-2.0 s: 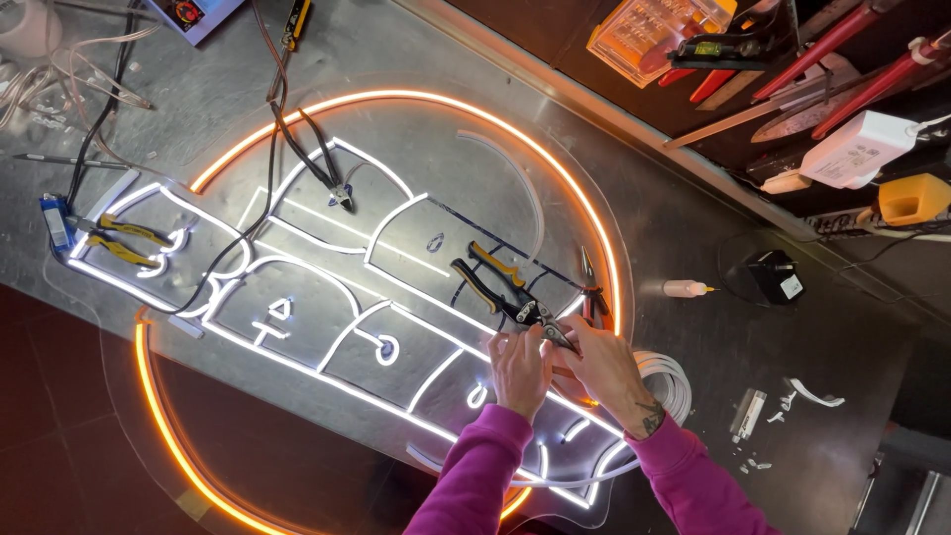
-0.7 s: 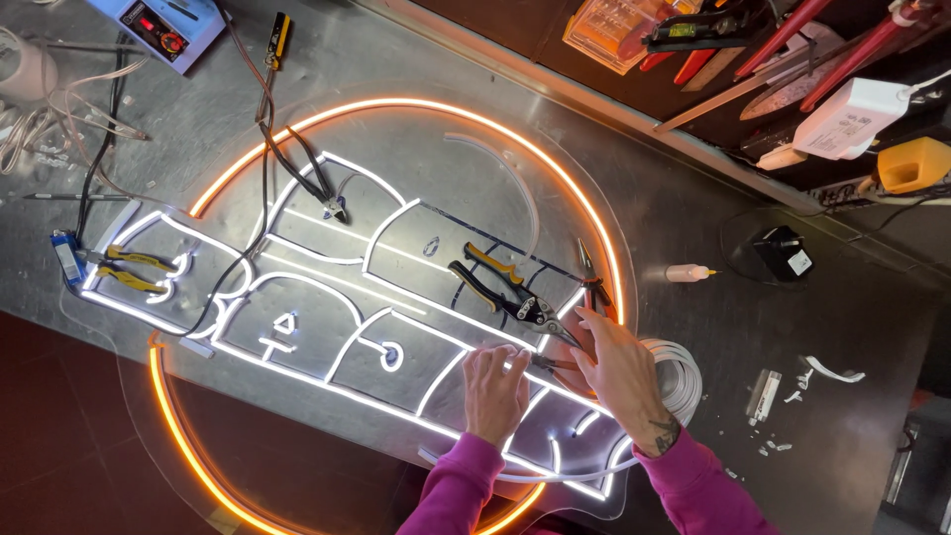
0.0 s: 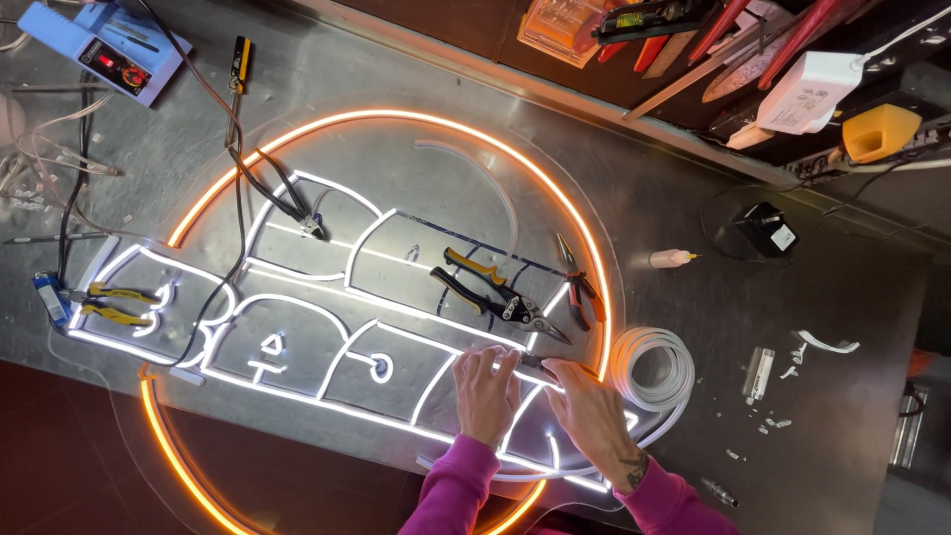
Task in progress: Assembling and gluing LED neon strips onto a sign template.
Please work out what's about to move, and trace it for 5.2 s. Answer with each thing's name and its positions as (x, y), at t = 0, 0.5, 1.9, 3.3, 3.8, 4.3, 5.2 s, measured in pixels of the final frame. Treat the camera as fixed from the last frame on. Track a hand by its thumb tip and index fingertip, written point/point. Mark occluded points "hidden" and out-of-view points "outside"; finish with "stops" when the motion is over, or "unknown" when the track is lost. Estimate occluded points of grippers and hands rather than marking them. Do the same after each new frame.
orange-handled cutting pliers: (547, 372) (547, 371) (657, 394) (660, 390) (662, 389) (662, 387) (646, 389)
left hand: (510, 368)/(517, 353) (508, 369)/(518, 351) (522, 353)/(524, 351) (521, 351)/(521, 348) (523, 359)/(522, 358) (527, 361)/(524, 352) (513, 359)/(512, 353)
right hand: (554, 392)/(553, 358) (553, 385)/(551, 355) (674, 396)/(673, 386) (656, 386)/(666, 360) (660, 381)/(668, 360) (662, 380)/(671, 360) (589, 433)/(597, 404)

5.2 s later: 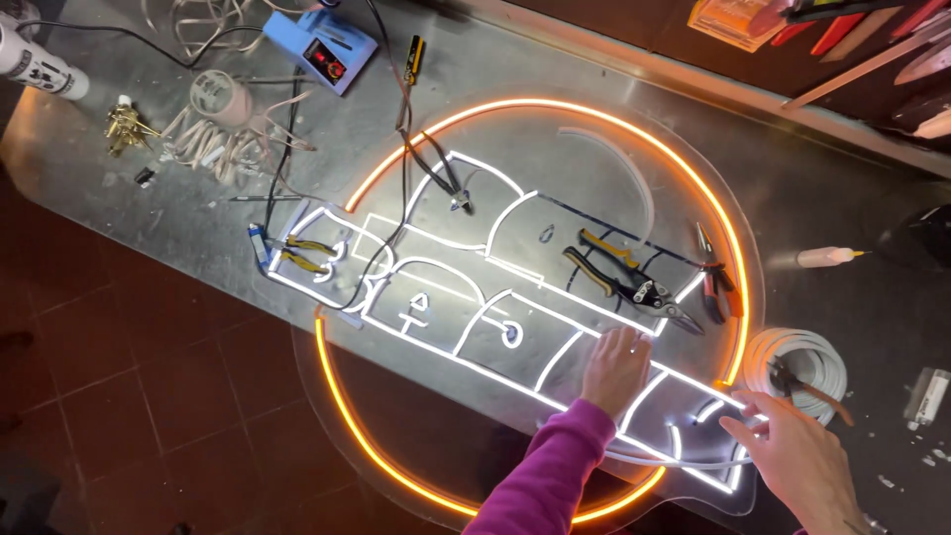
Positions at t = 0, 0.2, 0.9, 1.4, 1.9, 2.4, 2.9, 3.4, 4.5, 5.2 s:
orange-handled cutting pliers: (804, 389) (804, 389) (831, 399) (718, 391) (696, 377) (694, 375) (693, 380) (691, 380) (706, 369) (706, 369)
small glue bottle with yellow tip: (826, 257) (826, 257) (826, 257) (826, 257) (826, 257) (826, 257) (826, 257) (826, 257) (848, 253) (696, 382)
left hand: (644, 345)/(644, 339) (643, 351)/(652, 337) (662, 355)/(674, 343) (665, 356)/(675, 347) (664, 355)/(669, 341) (668, 350)/(674, 340) (664, 353)/(676, 340) (664, 351)/(674, 339) (622, 390)/(632, 377) (624, 382)/(640, 369)
right hand: (730, 427)/(740, 401) (725, 461)/(744, 431) (809, 419)/(835, 391) (704, 399)/(709, 384) (678, 382)/(691, 362) (665, 381)/(694, 354) (658, 424)/(691, 387) (654, 421)/(689, 386) (860, 257)/(881, 236) (720, 388)/(737, 366)

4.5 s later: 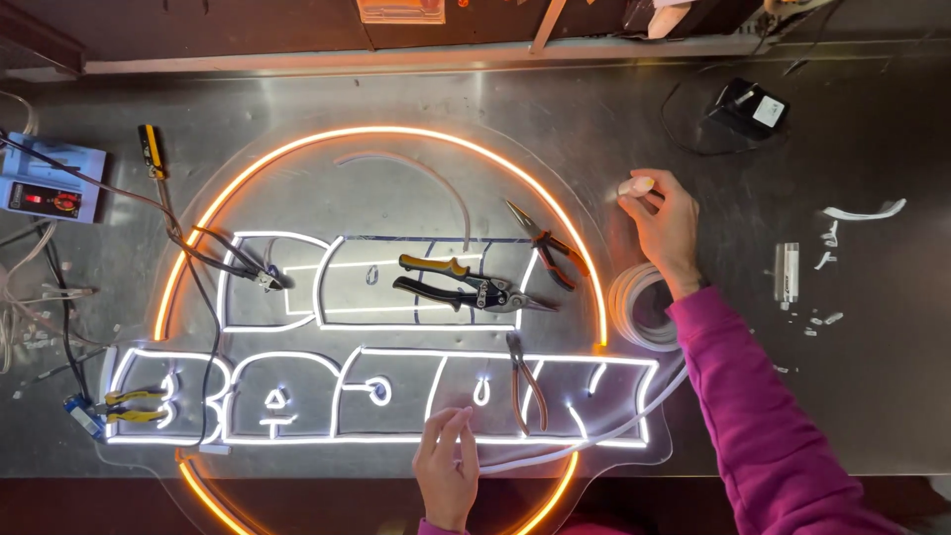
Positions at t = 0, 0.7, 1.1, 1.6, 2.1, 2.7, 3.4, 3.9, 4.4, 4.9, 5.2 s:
small glue bottle with yellow tip: (636, 187) (563, 358) (557, 356) (549, 352) (547, 356) (548, 355) (553, 351) (566, 349) (562, 346) stops
right hand: (626, 203)/(633, 176) (563, 377)/(572, 348) (556, 374)/(562, 345) (549, 371)/(550, 339) (548, 371)/(545, 339) (548, 367)/(552, 341) (553, 368)/(560, 342) (562, 366)/(567, 340) (558, 360)/(562, 335) stops

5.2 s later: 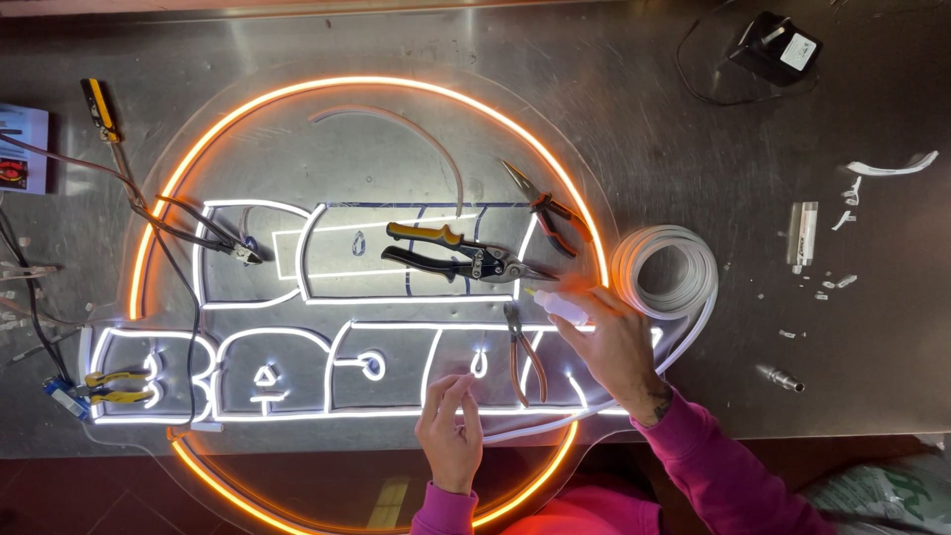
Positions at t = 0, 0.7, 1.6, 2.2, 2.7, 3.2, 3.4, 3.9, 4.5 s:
small glue bottle with yellow tip: (560, 306) (590, 306) (572, 253) (516, 193) (495, 205) (486, 204) stops
left hand: (468, 393)/(474, 378) (465, 392)/(469, 377) (448, 387)/(449, 369) (437, 396)/(436, 379) (428, 402)/(424, 383) (424, 403)/(421, 386) (423, 404)/(422, 385) (422, 406)/(419, 387) (412, 410)/(409, 393)
right hand: (555, 319)/(560, 293) (590, 327)/(589, 298) (570, 276)/(575, 247) (525, 209)/(503, 183) (501, 222)/(469, 197) (483, 218)/(481, 200) (483, 214)/(480, 200) (493, 209)/(475, 196) (493, 195)/(483, 183)

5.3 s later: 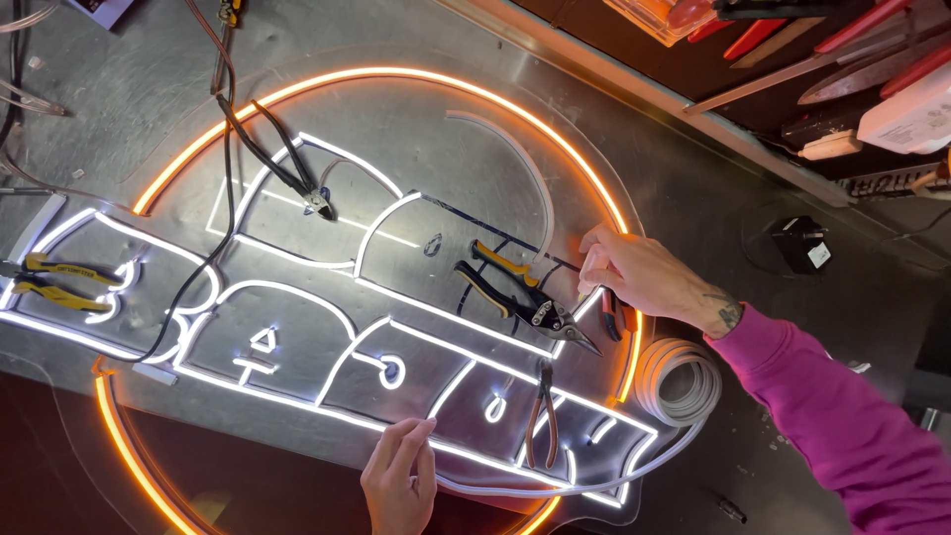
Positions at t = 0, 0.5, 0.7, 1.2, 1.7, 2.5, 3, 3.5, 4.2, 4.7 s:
small glue bottle with yellow tip: (593, 267) (645, 332) (649, 384) (683, 396) (698, 403) (694, 417) (691, 413) (688, 411) (686, 432) (826, 402)
left hand: (426, 443)/(433, 424) (434, 444)/(441, 426) (443, 444)/(454, 428) (479, 454)/(491, 440) (492, 459)/(506, 446) (485, 464)/(499, 451) (487, 467)/(500, 454) (488, 468)/(500, 455) (482, 471)/(495, 457) (463, 484)/(477, 473)
right hand: (592, 276)/(590, 251) (650, 335)/(651, 320) (641, 391)/(643, 378) (600, 387)/(617, 380) (605, 385)/(625, 378) (600, 399)/(616, 386) (601, 393)/(621, 388) (597, 386)/(617, 379) (604, 403)/(622, 396) (745, 377)/(757, 349)

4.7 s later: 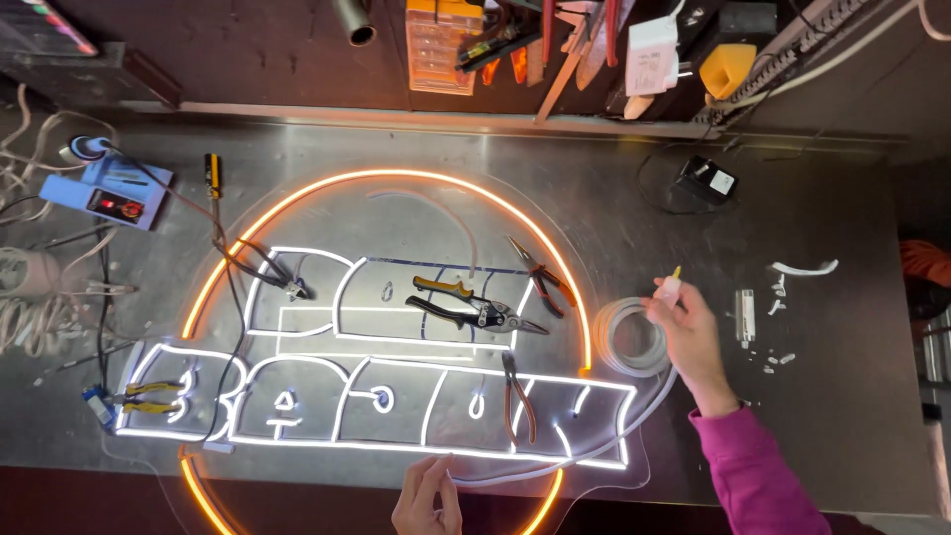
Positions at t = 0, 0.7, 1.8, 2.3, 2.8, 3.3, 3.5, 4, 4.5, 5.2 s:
small glue bottle with yellow tip: (667, 293) (651, 266) (617, 265) stops
left hand: (446, 475)/(452, 460) (441, 490)/(447, 476) outside/(395, 534) unknown
right hand: (655, 309)/(657, 283) (643, 279)/(662, 244) (623, 440)/(673, 411) (524, 514)/(529, 513) (497, 516)/(507, 518) (442, 477)/(447, 469) (425, 486)/(442, 461) (399, 481)/(422, 449) (401, 475)/(423, 445) (396, 470)/(419, 445)

